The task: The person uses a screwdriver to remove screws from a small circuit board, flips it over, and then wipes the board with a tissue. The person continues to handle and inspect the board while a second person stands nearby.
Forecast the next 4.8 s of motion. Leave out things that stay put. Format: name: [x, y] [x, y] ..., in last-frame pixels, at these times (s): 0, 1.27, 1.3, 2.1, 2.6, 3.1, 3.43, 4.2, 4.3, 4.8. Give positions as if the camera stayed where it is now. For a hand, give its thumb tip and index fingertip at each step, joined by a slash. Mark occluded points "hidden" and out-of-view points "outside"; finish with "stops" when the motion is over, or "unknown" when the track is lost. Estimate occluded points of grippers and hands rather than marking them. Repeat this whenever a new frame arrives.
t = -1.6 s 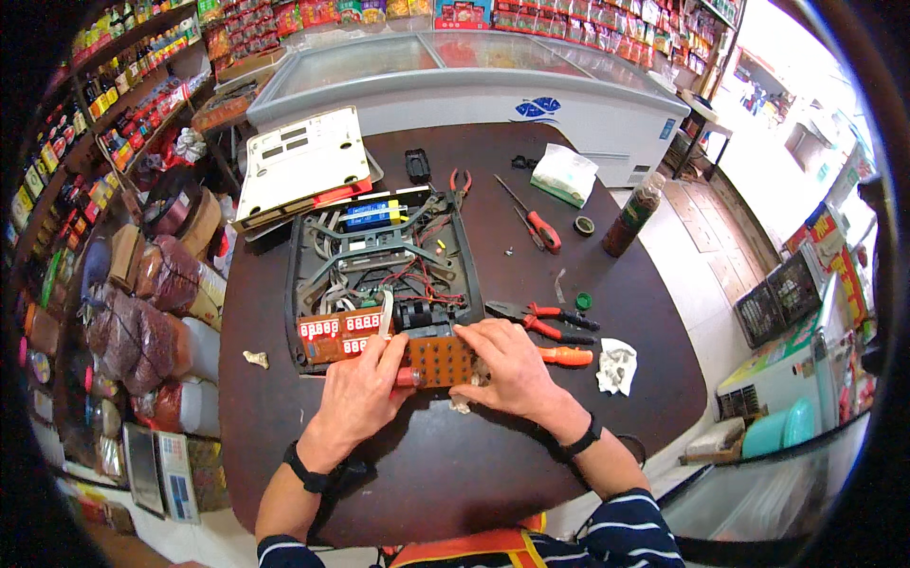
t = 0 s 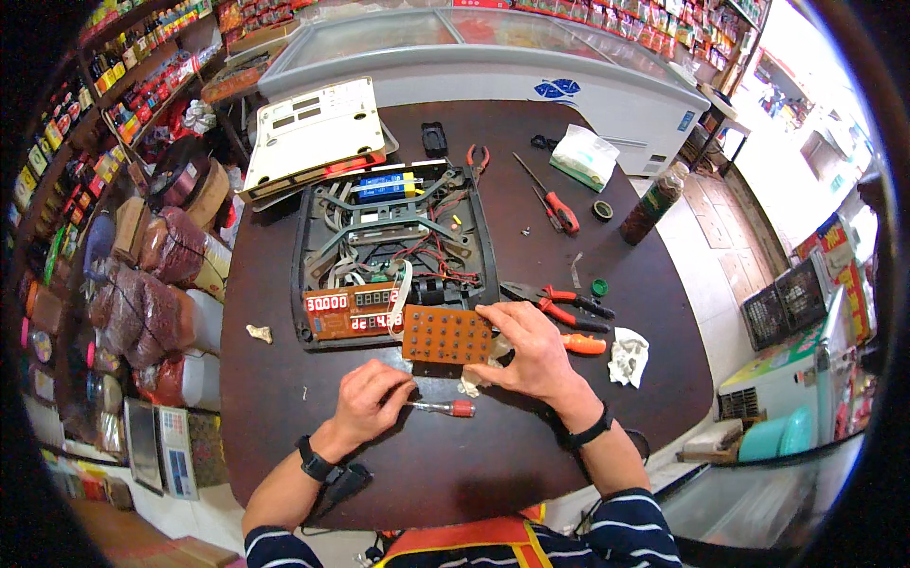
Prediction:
left hand: [412, 384]/[407, 380] [401, 367]/[416, 346] [401, 367]/[417, 346] [409, 372]/[422, 345] [409, 373]/[422, 344] [409, 373]/[427, 349] [409, 372]/[435, 348] [415, 376]/[443, 354] stops

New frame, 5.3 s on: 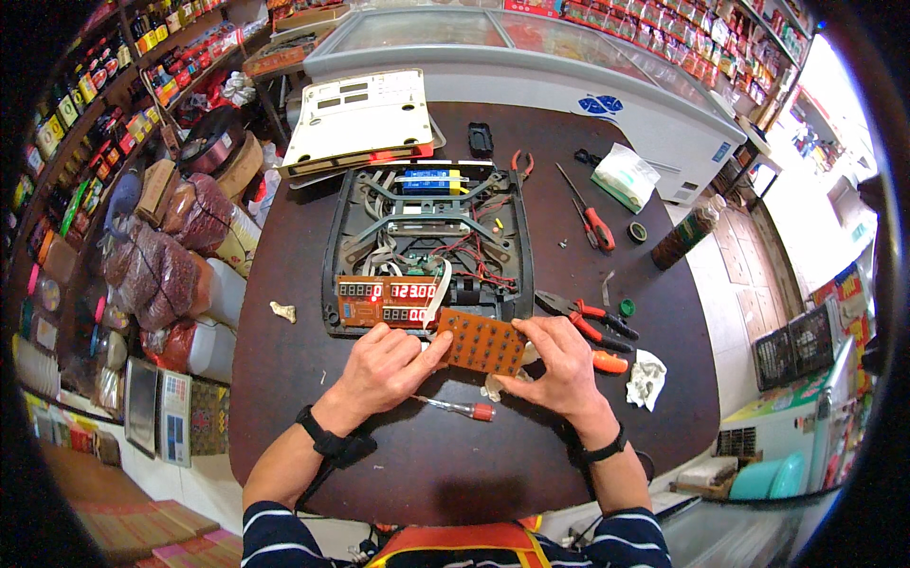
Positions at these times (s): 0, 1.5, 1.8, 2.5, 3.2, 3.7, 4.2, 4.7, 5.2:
left hand: [436, 361]/[449, 335] [434, 369]/[465, 341] [438, 372]/[471, 346] [439, 365]/[451, 325] [437, 364]/[446, 324] [440, 362]/[461, 332] [435, 363]/[460, 329] [432, 365]/[470, 338] [434, 367]/[468, 338]

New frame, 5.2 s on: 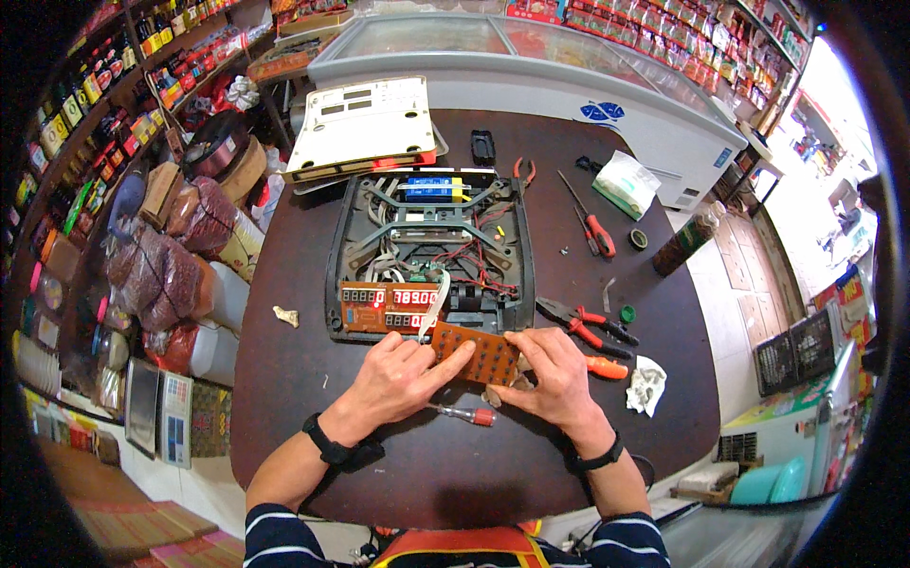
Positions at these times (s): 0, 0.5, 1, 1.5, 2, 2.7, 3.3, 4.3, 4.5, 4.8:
left hand: [435, 373]/[469, 344] [443, 360]/[426, 349] [443, 369]/[427, 347] [435, 378]/[444, 332] [439, 374]/[432, 320] [436, 357]/[424, 341] [444, 360]/[430, 353] stops
right hand: [497, 383]/[511, 335] [500, 381]/[515, 331] [501, 383]/[513, 332] [499, 384]/[506, 337] [497, 384]/[511, 331] [499, 376]/[517, 313] [500, 376]/[517, 317] stops

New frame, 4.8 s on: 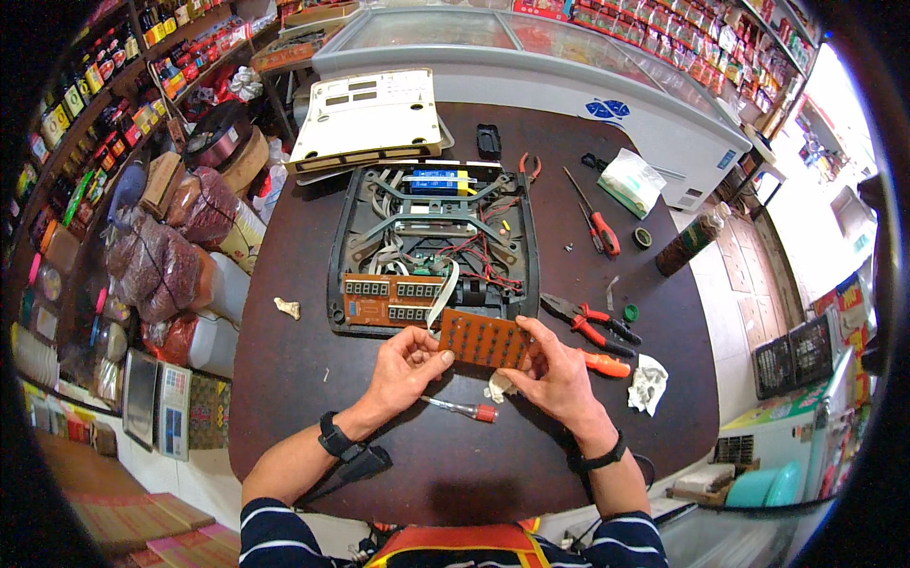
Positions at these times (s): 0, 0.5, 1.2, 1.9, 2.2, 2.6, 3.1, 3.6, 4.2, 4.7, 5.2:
orange keypad circuit board: [483, 339] [477, 340] [482, 338] [477, 341] [480, 341] [481, 340] [481, 341] [488, 339] [502, 340] [476, 332] [482, 332]
left hand: [449, 355]/[436, 349] [455, 359]/[432, 346] [458, 358]/[435, 346] [459, 359]/[435, 344] [459, 358]/[437, 345] [461, 358]/[438, 345] [460, 358]/[437, 346] [461, 366]/[444, 346] [447, 351]/[432, 325] [439, 334]/[432, 311] [445, 334]/[438, 310]
right hand: [501, 375]/[518, 318] [498, 375]/[514, 319] [501, 374]/[519, 317] [499, 374]/[517, 320] [500, 377]/[517, 321] [500, 377]/[518, 322] [502, 375]/[519, 321] [507, 374]/[525, 317] [521, 372]/[538, 317] [503, 369]/[522, 310] [503, 368]/[526, 314]

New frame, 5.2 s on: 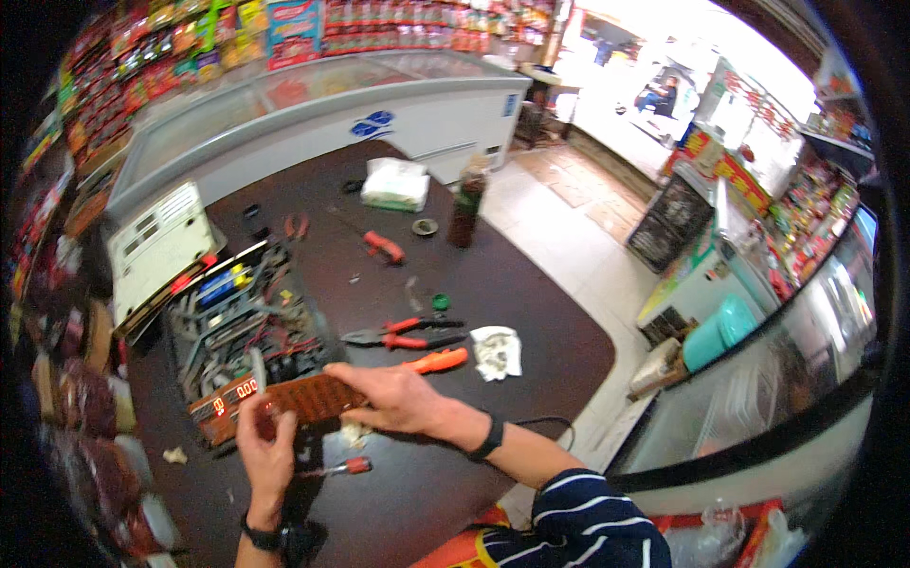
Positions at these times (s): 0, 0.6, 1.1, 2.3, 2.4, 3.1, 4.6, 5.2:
left hand: [288, 415]/[270, 398] [300, 408]/[275, 390] [305, 404]/[275, 390] [304, 407]/[276, 391] [306, 408]/[277, 391] [290, 402]/[270, 391] [308, 396]/[267, 380] [278, 394]/[270, 381]

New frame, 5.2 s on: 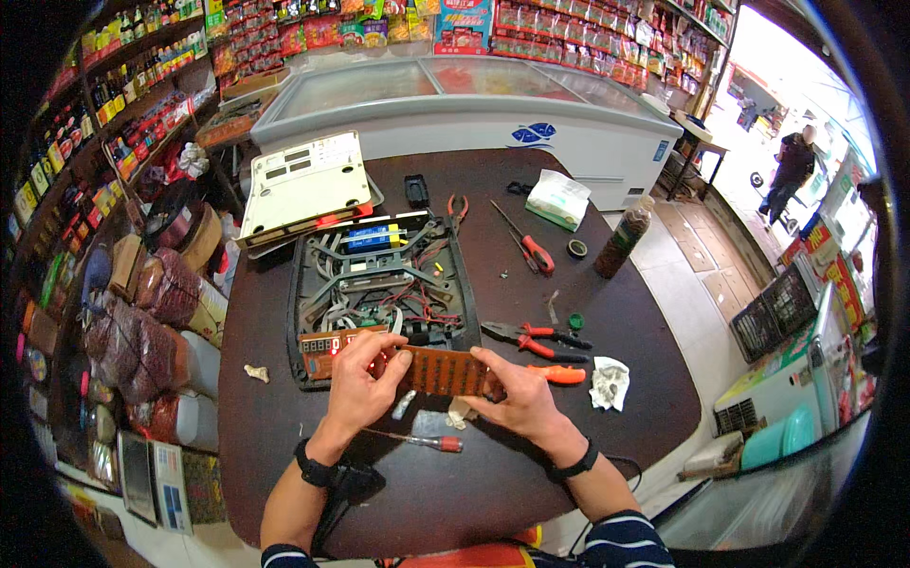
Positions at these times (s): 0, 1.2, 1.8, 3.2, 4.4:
left hand: [407, 354]/[403, 339] [423, 365]/[398, 352] [423, 376]/[399, 342] [384, 412]/[376, 378] [476, 427]/[471, 414]
right hand: [464, 400]/[472, 346] [462, 403]/[469, 353] [462, 403]/[468, 352] [470, 399]/[470, 342] [460, 387]/[457, 327]

